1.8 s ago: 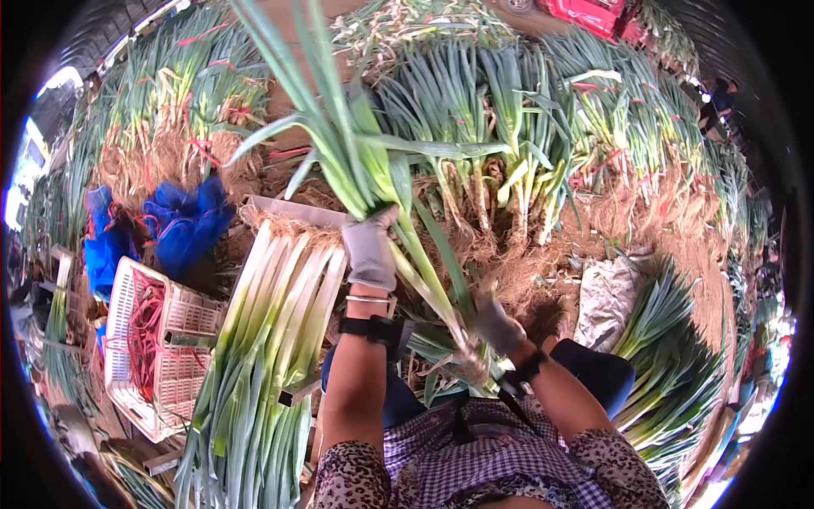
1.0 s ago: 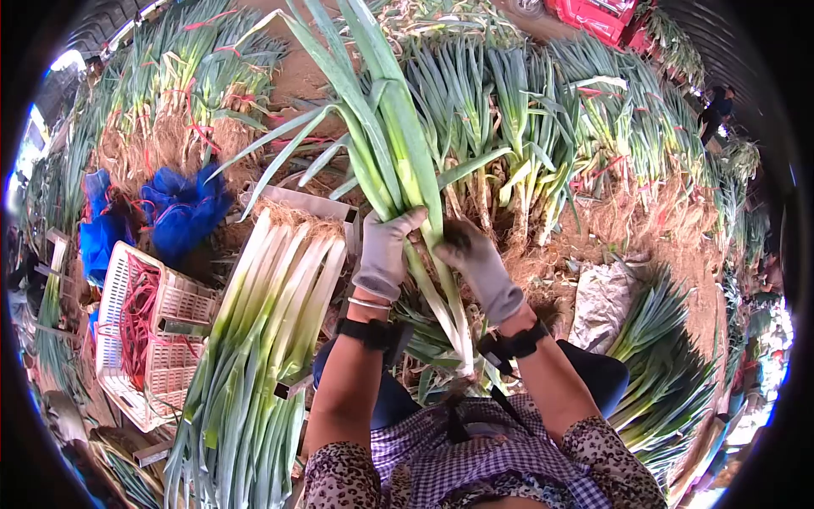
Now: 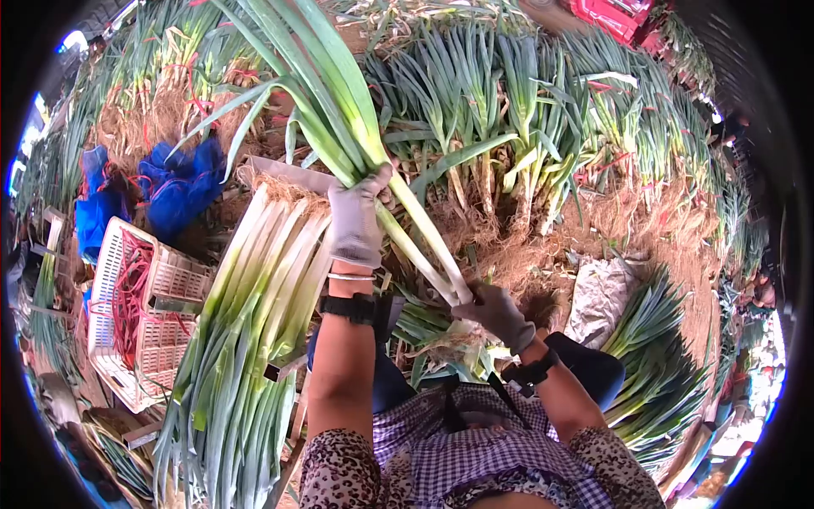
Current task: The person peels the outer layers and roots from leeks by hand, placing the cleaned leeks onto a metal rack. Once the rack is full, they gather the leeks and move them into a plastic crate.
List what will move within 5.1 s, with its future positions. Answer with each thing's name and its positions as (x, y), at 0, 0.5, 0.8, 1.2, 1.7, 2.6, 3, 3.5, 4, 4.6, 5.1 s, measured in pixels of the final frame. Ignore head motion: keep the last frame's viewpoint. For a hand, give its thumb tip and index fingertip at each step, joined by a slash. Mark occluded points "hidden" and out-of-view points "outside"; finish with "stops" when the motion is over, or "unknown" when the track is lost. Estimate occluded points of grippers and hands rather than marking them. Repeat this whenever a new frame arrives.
pair of leeks: (366, 172) (367, 178) (383, 177) (378, 177) (424, 196) (401, 174) (640, 265) (650, 267) (669, 268) (169, 347) (222, 310)
left hand: (388, 164)/(382, 157) (395, 179)/(395, 178) (408, 177)/(401, 178) (407, 172)/(398, 176) (443, 196)/(438, 198) (417, 159)/(418, 162) (624, 335)/(627, 320) (608, 293)/(601, 289) (706, 259)/(730, 165) (188, 342)/(169, 329) (243, 308)/(221, 289)
right hand: (454, 312)/(462, 293) (494, 329)/(492, 323) (476, 281)/(481, 267) (511, 311)/(504, 299) (524, 351)/(520, 358) (530, 338)/(536, 313) (680, 248)/(660, 239) (683, 268)/(657, 239) (728, 352)/(730, 242) (503, 297)/(496, 294) (474, 314)/(470, 306)

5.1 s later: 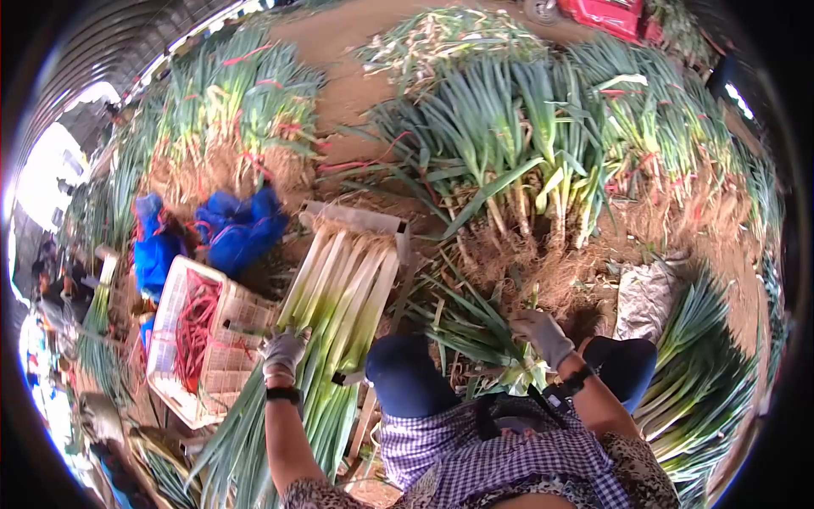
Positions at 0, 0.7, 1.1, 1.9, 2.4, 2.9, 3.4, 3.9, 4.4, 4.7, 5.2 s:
single leek: hidden (483, 179) (501, 167) (483, 212) (456, 208) (421, 203) (451, 204) (445, 213) (405, 211) (439, 206) (462, 215)
left hand: (310, 331)/(289, 316) (449, 205)/(453, 206) (479, 209)/(483, 213) (493, 219)/(498, 217) (470, 222)/(469, 213) (442, 211)/(439, 210) (472, 217)/(467, 208) (454, 216)/(459, 216) (412, 209)/(421, 199) (447, 210)/(448, 200) (467, 218)/(468, 205)
right hand: (516, 323)/(512, 316) (511, 245)/(511, 223) (547, 222)/(538, 221) (551, 350)/(554, 330) (466, 255)/(462, 237) (509, 323)/(508, 320) (485, 283)/(490, 269) (473, 275)/(470, 262) (542, 357)/(552, 349) (469, 252)/(480, 240) (487, 262)/(487, 263)

